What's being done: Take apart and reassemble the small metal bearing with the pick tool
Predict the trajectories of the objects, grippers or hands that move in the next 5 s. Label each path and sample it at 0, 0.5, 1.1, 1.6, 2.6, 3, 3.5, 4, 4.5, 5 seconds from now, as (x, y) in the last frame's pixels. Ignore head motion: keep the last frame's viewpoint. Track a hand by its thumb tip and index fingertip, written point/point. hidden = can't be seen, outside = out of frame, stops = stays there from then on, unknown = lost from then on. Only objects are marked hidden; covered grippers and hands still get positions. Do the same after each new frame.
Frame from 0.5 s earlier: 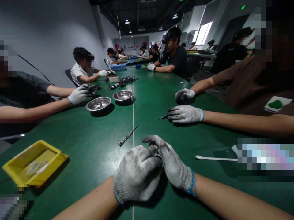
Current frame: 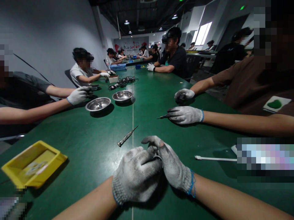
left hand: (157, 172)/(163, 171) (158, 171)/(164, 170) (156, 172)/(162, 169) (156, 171)/(162, 168) (141, 144)/(145, 143) (141, 145)/(146, 144) (144, 146)/(149, 142) (144, 144)/(146, 143) stops
right hand: (158, 142)/(141, 144) (158, 142)/(141, 144) (158, 140)/(141, 144) (156, 142)/(141, 146) (147, 142)/(147, 151) (148, 141)/(147, 147) (147, 144)/(150, 154) (147, 142)/(152, 154) (147, 142)/(153, 155) (148, 141)/(154, 155)

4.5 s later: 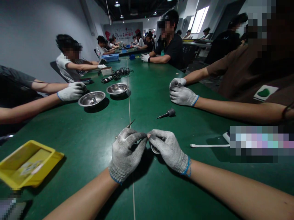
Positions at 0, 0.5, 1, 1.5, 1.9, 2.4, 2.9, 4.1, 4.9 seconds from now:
left hand: (144, 137)/(145, 136) (144, 137)/(146, 136) (144, 136)/(145, 135) (144, 136)/(146, 136) (143, 136)/(146, 136) (144, 136)/(146, 137) (142, 136)/(145, 138) (153, 142)/(156, 143) (154, 142)/(156, 144)
right hand: (145, 134)/(151, 146) (146, 133)/(152, 146) (145, 134)/(149, 144) (146, 135)/(149, 144) (147, 135)/(150, 145) (147, 134)/(150, 145) (155, 126)/(152, 143) (160, 123)/(147, 143) (159, 124)/(145, 139)

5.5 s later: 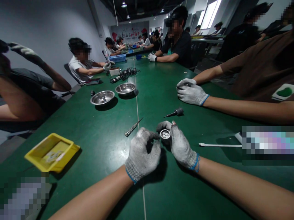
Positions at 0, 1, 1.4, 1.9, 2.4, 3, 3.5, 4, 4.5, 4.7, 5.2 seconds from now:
round metal bearing housing: (165, 135) (165, 130) (165, 130) (164, 129) (165, 127) (164, 128) (164, 132) (163, 132) (163, 132) (162, 132) (161, 134)
shallow steel bowl: (125, 89) (125, 89) (125, 89) (125, 89) (125, 89) (125, 89) (126, 89) (125, 89) (123, 89) (121, 88) (117, 86)
left hand: (156, 140)/(160, 140) (160, 145)/(159, 147) (159, 144)/(159, 147) (158, 143)/(158, 147) (151, 133)/(153, 140) (130, 105)/(130, 104) (131, 102)/(130, 101) (128, 103)/(129, 101) (128, 101)/(126, 95) (130, 101)/(126, 94) (128, 99)/(119, 90)
right hand: (172, 121)/(159, 131) (162, 135)/(160, 129) (160, 134)/(159, 129) (160, 133)/(158, 129) (160, 131)/(159, 128) (160, 131)/(158, 128) (159, 134)/(157, 131) (159, 134)/(156, 132) (159, 134)/(156, 133) (158, 135)/(156, 133) (158, 137)/(155, 135)

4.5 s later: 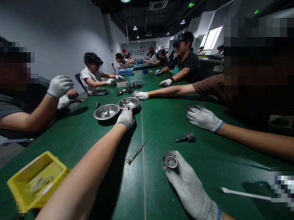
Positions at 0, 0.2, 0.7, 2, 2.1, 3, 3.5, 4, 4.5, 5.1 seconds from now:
round metal bearing housing: (172, 163) (171, 163) (169, 164) (168, 164) (168, 165) (167, 166) (166, 166) (165, 167) (167, 169) (166, 176)
shallow steel bowl: (129, 104) (126, 102) (122, 100) (126, 96) stops
left hand: (132, 116)/(131, 109) (134, 115)/(130, 107) (132, 113)/(123, 103) (139, 115)/(135, 111) (139, 114)/(135, 108) (136, 111)/(134, 110) (150, 117)/(149, 112) (157, 119)/(157, 113) (138, 104)/(134, 100) (137, 106)/(134, 103)
right hand: (166, 166)/(163, 162) (166, 166)/(162, 162) (165, 168)/(161, 163) (164, 168)/(160, 162) (164, 169)/(160, 163) (164, 172)/(158, 164) (163, 172)/(158, 162) (163, 173)/(156, 164) (160, 159)/(158, 151) (191, 122)/(189, 119)

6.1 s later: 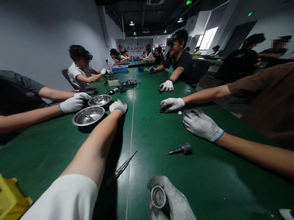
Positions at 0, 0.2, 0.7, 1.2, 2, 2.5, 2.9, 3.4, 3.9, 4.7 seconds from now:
round metal bearing housing: (159, 197) (159, 198) (160, 197) (161, 191) (156, 190) (156, 193) (158, 188) (171, 179) (177, 175) (174, 175)
left hand: (126, 104)/(119, 103) (126, 104)/(118, 101) (126, 103)/(116, 100) (126, 109)/(119, 107) (153, 117)/(144, 106) (168, 117)/(167, 110) (166, 132)/(166, 124) (169, 149)/(163, 134) (166, 171)/(161, 148) (149, 170)/(157, 167)
right hand: (187, 128)/(186, 128) (187, 127)/(186, 126) (187, 127)/(187, 125) (188, 126)/(187, 125) (153, 197)/(145, 183) (187, 122)/(185, 123) (156, 191)/(149, 179) (163, 181)/(159, 171) (167, 174)/(165, 167) (166, 176)/(163, 169)

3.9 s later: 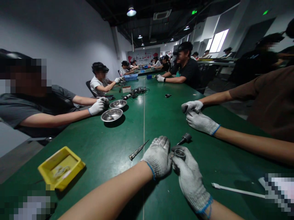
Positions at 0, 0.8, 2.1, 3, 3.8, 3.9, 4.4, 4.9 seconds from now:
round metal bearing housing: (180, 155) (178, 155) (176, 163) (174, 160) (169, 159) (169, 160) (168, 159) (166, 158)
left hand: (173, 156)/(169, 141) (158, 150)/(165, 150) (153, 154)/(156, 156) (158, 157)/(160, 155) (158, 153)/(160, 152) (160, 155)/(162, 154) (163, 156)/(167, 159) (163, 156)/(167, 158)
right hand: (172, 153)/(171, 151) (171, 155)/(169, 152) (166, 163)/(166, 161) (162, 157)/(162, 156) (164, 161)/(162, 154) (164, 163)/(161, 154) (165, 163)/(160, 152) (165, 166)/(160, 153)

